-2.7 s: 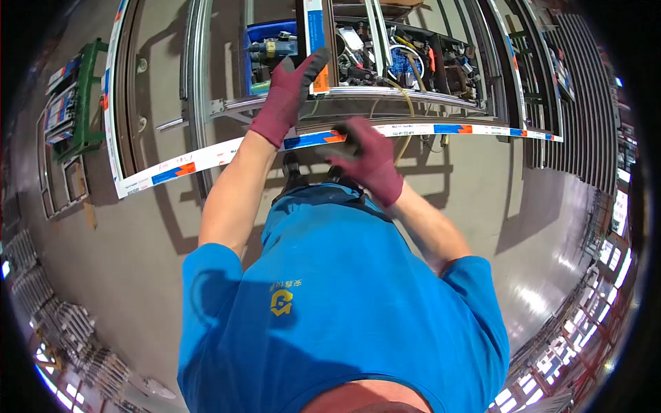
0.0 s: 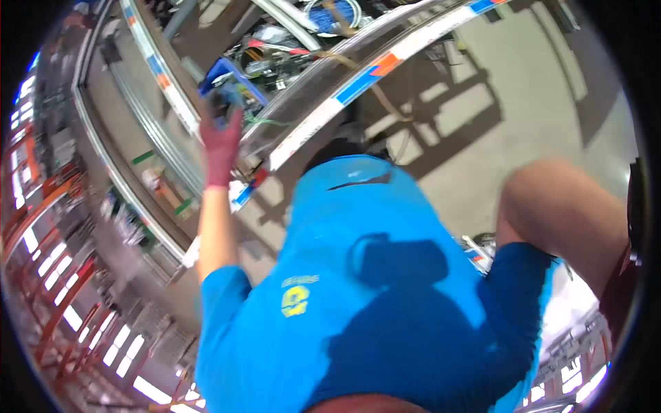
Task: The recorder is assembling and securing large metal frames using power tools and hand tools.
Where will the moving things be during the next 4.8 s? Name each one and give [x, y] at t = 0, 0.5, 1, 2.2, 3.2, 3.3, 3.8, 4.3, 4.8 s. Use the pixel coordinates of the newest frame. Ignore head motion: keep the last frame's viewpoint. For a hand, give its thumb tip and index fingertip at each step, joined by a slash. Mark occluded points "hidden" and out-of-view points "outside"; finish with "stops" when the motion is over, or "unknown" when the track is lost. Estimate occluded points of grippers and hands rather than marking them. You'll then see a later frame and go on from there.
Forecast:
pneumatic screwdriver with hose: [304, 65] [304, 65] [319, 74] [420, 212] [419, 162] [417, 156] [414, 186] [390, 226] [301, 269]
blue screw: hidden hidden hidden hidden hidden hidden hidden [274, 224] [250, 224]
left hand: [242, 106]/[222, 92] [295, 62]/[292, 70] [320, 81]/[318, 72] [343, 25]/[338, 21] [324, 29]/[327, 32] [323, 48]/[326, 52] [308, 233]/[310, 225] [282, 236]/[285, 234] [250, 230]/[258, 227]

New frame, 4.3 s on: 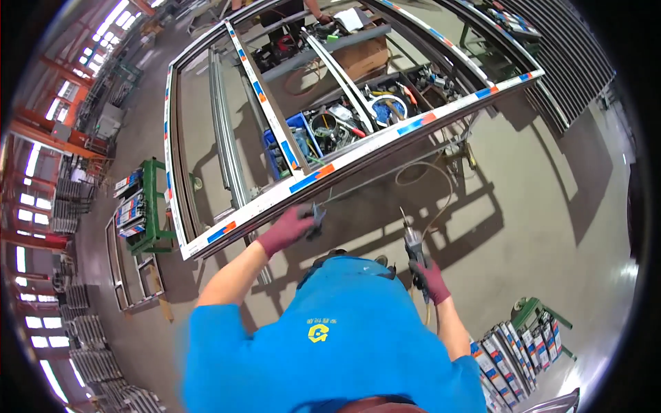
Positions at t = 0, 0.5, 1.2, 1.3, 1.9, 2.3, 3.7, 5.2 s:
pneumatic screwdriver with hose: [414, 248] [336, 253] [308, 272] [306, 273] [314, 260] [328, 251] [327, 236] [324, 222]
blue screw: [316, 212] [298, 198] [282, 219] [282, 220] [304, 205] [313, 203] [310, 193] hidden
blue screw: hidden [288, 200] [273, 221] [274, 221] [283, 221] hidden hidden hidden
left hand: [320, 225]/[321, 228] [295, 204]/[304, 204] [279, 227]/[286, 226] [280, 229]/[287, 227] [288, 228]/[296, 232] [276, 201]/[280, 193] [323, 156]/[315, 152] [326, 164]/[320, 158]
right hand: [413, 262]/[414, 261] [345, 276]/[349, 259] [315, 295]/[324, 278] [312, 296]/[322, 278] [316, 284]/[329, 268] [327, 273]/[342, 259] [321, 255]/[339, 244] [318, 240]/[338, 225]

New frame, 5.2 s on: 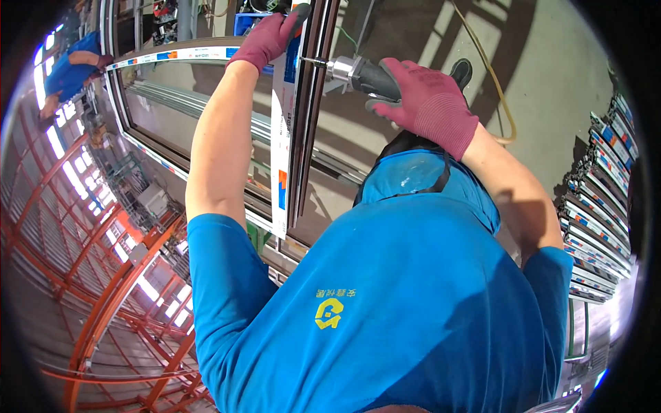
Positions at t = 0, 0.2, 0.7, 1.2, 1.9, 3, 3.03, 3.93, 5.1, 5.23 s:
pneumatic screwdriver with hose: [365, 76] [368, 75] [397, 115] [394, 117] [399, 104] [390, 76] [392, 77] [377, 80] [413, 32] [391, 11]
blue screw: hidden hidden [311, 93] [315, 94] [316, 71] [317, 63] [319, 62] hidden hidden hidden
left hand: [298, 18]/[290, 21] [285, 9]/[282, 18] [310, 99]/[309, 74] [316, 100]/[318, 77] [338, 86]/[342, 68] [243, 38]/[247, 38] [245, 38]/[248, 37] [247, 40]/[248, 38] [287, 90]/[292, 81] [293, 99]/[294, 87]
right hand: [382, 105]/[388, 64] [392, 106]/[397, 64] [419, 156]/[418, 114] [416, 155]/[417, 112] [415, 140]/[419, 101] [407, 102]/[407, 62] [408, 102]/[408, 64] [388, 102]/[396, 74] [414, 39]/[426, 53] [397, 8]/[405, 27]

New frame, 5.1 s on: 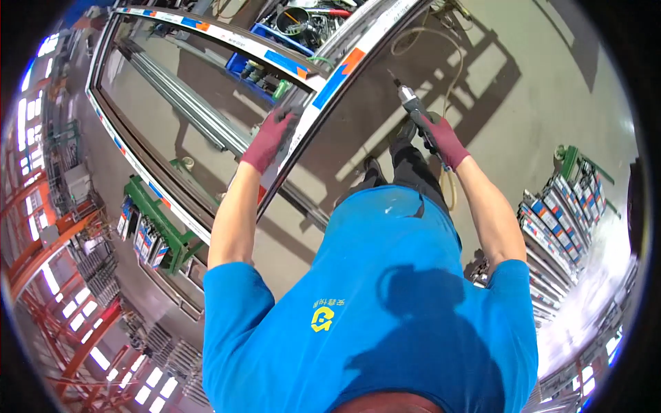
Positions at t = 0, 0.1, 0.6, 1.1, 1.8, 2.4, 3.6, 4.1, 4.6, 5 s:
pneumatic screwdriver with hose: [413, 106] [401, 82] [344, 31] [322, 19] [322, 19] [322, 19] [322, 19] hidden hidden hidden
long white metal strip: hidden hidden outside outside outside outside outside outside [135, 154] [150, 183]
left hand: [292, 114]/[296, 108] [292, 124]/[295, 114] [292, 146]/[290, 138] [293, 129]/[285, 127] outside unknown
right hand: [416, 113]/[417, 126] [411, 84]/[407, 100] [366, 37]/[354, 37] [426, 59]/[427, 60] outside outside outside [275, 6]/[275, 8] [178, 147]/[185, 150] [165, 169]/[170, 170]

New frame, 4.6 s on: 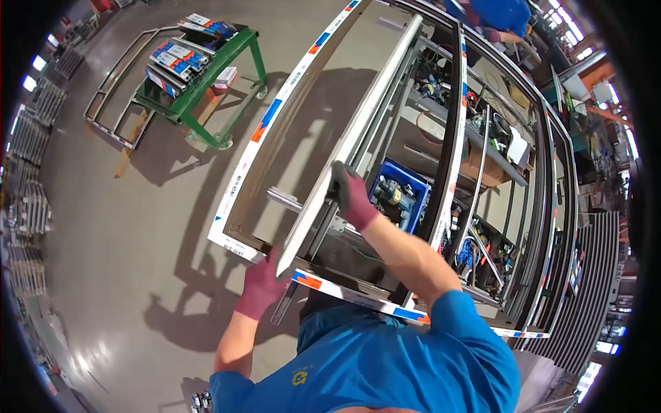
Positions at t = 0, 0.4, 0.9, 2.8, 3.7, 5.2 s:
long white metal strip: [356, 129] [292, 115] [275, 121] hidden hidden hidden
left hand: [293, 272]/[279, 244] [267, 210]/[255, 180] [250, 212]/[233, 186] [321, 77]/[306, 77] [309, 69]/[291, 69] [475, 264]/[475, 234]
right hand: [341, 163]/[333, 167] [296, 120]/[295, 126] [282, 123]/[281, 133] [258, 62]/[256, 39] [455, 126]/[465, 136] [476, 266]/[475, 267]

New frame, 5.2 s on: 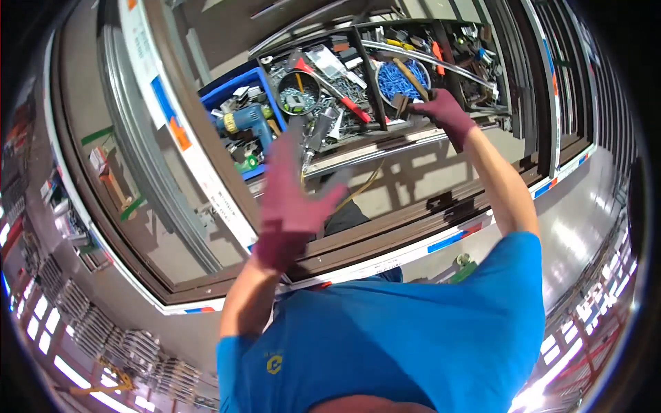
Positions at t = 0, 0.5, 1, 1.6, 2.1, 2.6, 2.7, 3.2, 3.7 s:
wooden-handled hammer: [410, 78] [232, 152] [206, 132] [201, 105] [197, 15] [156, 44] [148, 56] [139, 105] [140, 96]
small metal profile block: [403, 105] [278, 199] [164, 218] [182, 158] [174, 122] [179, 116] stops
left hand: [337, 184]/[294, 136] [313, 225]/[267, 182] [164, 226]/[165, 208] [180, 164]/[185, 155] [173, 123]/[186, 121] [182, 122]/[197, 114] [181, 122]/[196, 115] [178, 118]/[198, 110] [177, 118]/[202, 115]
right hand: [410, 106]/[415, 104] [288, 202]/[280, 168] [208, 154]/[194, 135] [180, 120]/[168, 105] [160, 49]/[171, 24] [114, 88]/[128, 58] [106, 99]/[117, 72] [98, 143]/[99, 132] [95, 137]/[99, 126]

